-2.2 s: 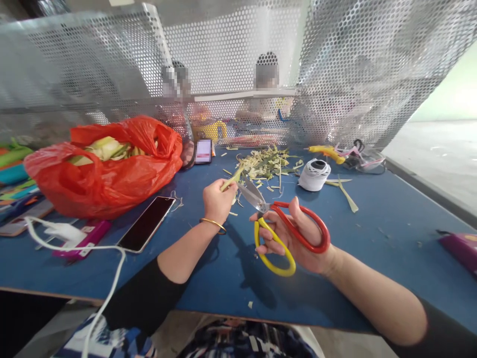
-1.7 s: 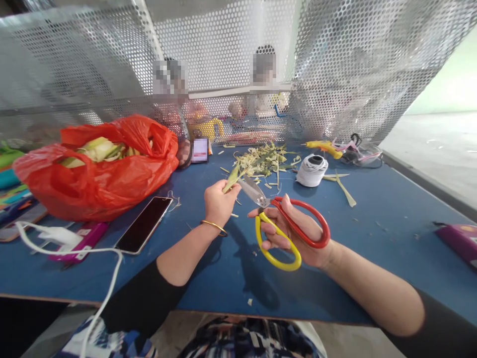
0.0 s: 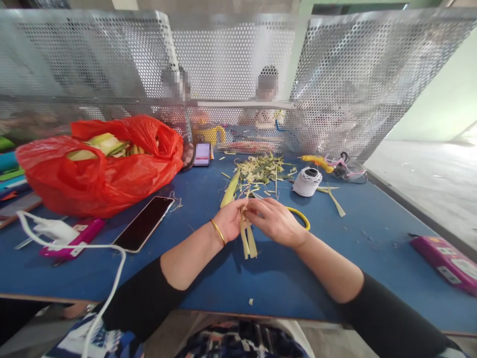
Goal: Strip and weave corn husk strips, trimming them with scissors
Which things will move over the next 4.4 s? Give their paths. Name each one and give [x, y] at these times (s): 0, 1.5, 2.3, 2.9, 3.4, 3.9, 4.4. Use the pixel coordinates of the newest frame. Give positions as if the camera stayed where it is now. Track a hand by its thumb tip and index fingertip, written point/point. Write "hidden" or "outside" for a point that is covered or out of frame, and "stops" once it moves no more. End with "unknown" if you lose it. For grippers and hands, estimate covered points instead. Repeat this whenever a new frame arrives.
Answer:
bunch of pale corn husk strips: [246, 221] [256, 199] [255, 200] [262, 200] [262, 199] [269, 202] [268, 227]
left hand: [250, 200]/[254, 198] [263, 212]/[269, 219] [263, 215]/[272, 224] [268, 218]/[274, 217] [257, 204]/[268, 208] [272, 217]/[271, 216] [284, 224]/[280, 236]
right hand: [251, 216]/[242, 217] [263, 196]/[264, 198] [259, 207]/[257, 203] [264, 200]/[266, 201] [266, 197]/[266, 198] [269, 194]/[265, 198] [260, 202]/[263, 208]

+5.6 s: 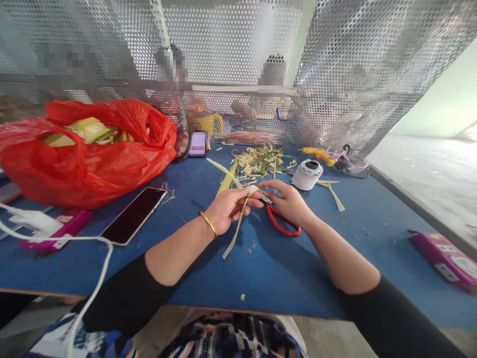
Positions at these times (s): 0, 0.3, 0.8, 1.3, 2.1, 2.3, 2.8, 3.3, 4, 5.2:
bunch of pale corn husk strips: [247, 192] [247, 191] [244, 193] [243, 192] [239, 193] [241, 192] [254, 207] [255, 210] [247, 207] [251, 201]
left hand: [253, 186]/[260, 197] [253, 184]/[257, 198] [249, 189]/[253, 201] [247, 185]/[251, 187] [244, 188]/[248, 184] [247, 190]/[249, 184] [264, 208]/[265, 203] [264, 207]/[267, 210] [255, 206]/[258, 202] [254, 195]/[261, 193]
right hand: [263, 192]/[254, 187] [261, 191]/[256, 196] [277, 182]/[268, 189] [272, 186]/[268, 194] [265, 202]/[261, 208] [266, 201]/[264, 207] [258, 190]/[263, 199] [259, 190]/[267, 202] [253, 207]/[253, 213] [254, 195]/[260, 204]

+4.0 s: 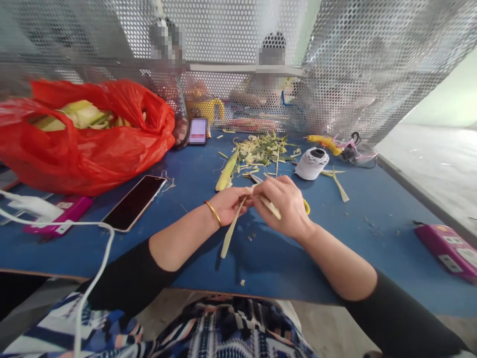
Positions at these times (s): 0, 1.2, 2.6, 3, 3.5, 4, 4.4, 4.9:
bunch of pale corn husk strips: [247, 196] [252, 190] [260, 192] [263, 190] [262, 188] [247, 178] [251, 180] [255, 185]
left hand: [257, 195]/[260, 190] [255, 184]/[263, 181] [269, 196]/[264, 193] [263, 193]/[272, 182] [269, 191]/[268, 194] [260, 178]/[255, 183] [262, 178]/[256, 188] [265, 183]/[256, 193]
right hand: [254, 195]/[254, 201] [256, 183]/[262, 192] [264, 183]/[270, 191] [268, 180]/[273, 190] [270, 173]/[270, 179] [255, 190]/[258, 200] [255, 175]/[259, 190] [274, 168]/[275, 177]

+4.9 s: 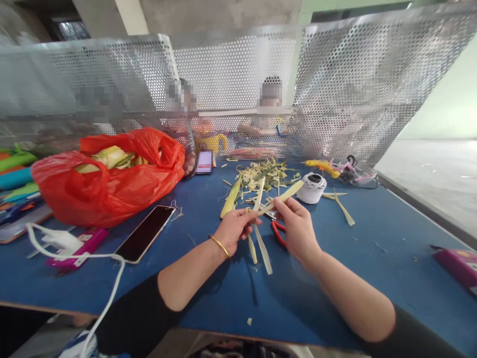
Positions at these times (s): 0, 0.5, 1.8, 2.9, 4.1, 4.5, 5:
bunch of pale corn husk strips: [256, 213] [256, 212] [257, 215] [261, 232] [267, 237] [271, 240] [277, 240]
left hand: [266, 211]/[258, 221] [269, 215]/[264, 217] [268, 216]/[263, 216] [279, 245]/[272, 239] [275, 237]/[271, 246] [281, 243]/[270, 249] [284, 247]/[279, 259]
right hand: [272, 197]/[274, 205] [269, 203]/[268, 215] [264, 210]/[265, 220] [260, 221]/[265, 226] [260, 224]/[264, 224] [262, 222]/[270, 220] [272, 197]/[283, 201]

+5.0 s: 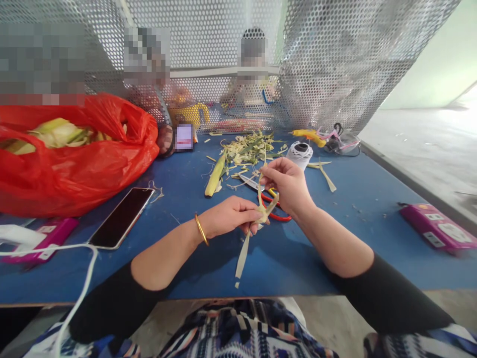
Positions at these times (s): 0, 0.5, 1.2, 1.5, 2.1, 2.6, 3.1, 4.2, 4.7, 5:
bunch of pale corn husk strips: [262, 211] [256, 206] [253, 191] [246, 186] [230, 187] [231, 183] [230, 181] [239, 186] [245, 191] [246, 191]
left hand: [269, 217]/[265, 228] [266, 204]/[265, 215] [259, 194]/[259, 202] [249, 185]/[252, 191] [237, 173]/[239, 178] [240, 178]/[241, 180] [239, 177]/[241, 178] [243, 179]/[248, 181] [252, 185]/[251, 194] [250, 184]/[255, 195]
right hand: [257, 168]/[269, 172] [265, 163]/[271, 165] [254, 166]/[258, 179] [265, 160]/[269, 170] [235, 202]/[235, 204] [238, 205]/[246, 212] [237, 212]/[245, 221] [243, 172]/[245, 187] [247, 174]/[256, 187] [252, 167]/[265, 192]

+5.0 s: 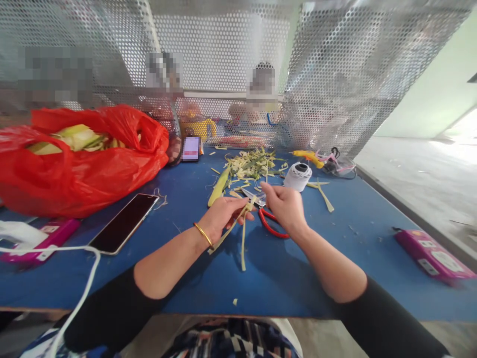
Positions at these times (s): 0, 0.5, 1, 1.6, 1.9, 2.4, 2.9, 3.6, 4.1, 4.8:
bunch of pale corn husk strips: [248, 205] [254, 215] [253, 213] [244, 202] [242, 192] [242, 195] [241, 194] [245, 199] [250, 208] [254, 214]
left hand: [253, 198]/[257, 209] [262, 216]/[262, 230] [261, 209]/[261, 221] [251, 196]/[251, 205] [251, 193]/[253, 191] [251, 196]/[251, 195] [244, 189]/[247, 189] [249, 189]/[253, 195] [258, 204]/[255, 208] [270, 216]/[264, 223]
right hand: [255, 183]/[266, 207] [246, 198]/[252, 210] [251, 189]/[247, 201] [257, 190]/[252, 197] [244, 202]/[247, 208] [249, 210]/[249, 221] [248, 197]/[251, 207] [251, 185]/[251, 201] [252, 191]/[259, 199] [243, 200]/[252, 206]

